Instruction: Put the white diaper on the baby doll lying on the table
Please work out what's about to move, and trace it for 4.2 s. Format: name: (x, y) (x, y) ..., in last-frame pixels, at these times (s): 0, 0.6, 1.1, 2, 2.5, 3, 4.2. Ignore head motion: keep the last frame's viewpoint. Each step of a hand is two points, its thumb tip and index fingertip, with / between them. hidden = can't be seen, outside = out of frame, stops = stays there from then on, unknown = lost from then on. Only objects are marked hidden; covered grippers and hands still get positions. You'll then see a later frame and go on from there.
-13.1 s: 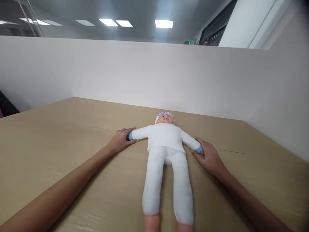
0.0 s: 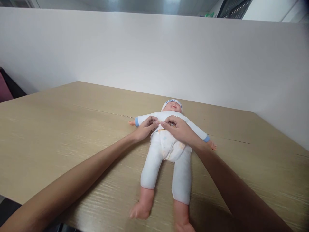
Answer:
left hand: (161, 121)/(159, 124) (146, 129)/(140, 134) (146, 130)/(143, 134) (157, 121)/(153, 128) (168, 125)/(159, 129) (170, 133)/(161, 130) (167, 155)/(172, 152)
right hand: (161, 122)/(165, 129) (149, 133)/(149, 130) (154, 124)/(150, 120) (154, 134)/(156, 135) (163, 134)/(172, 131) (169, 122)/(174, 131) (181, 165)/(177, 164)

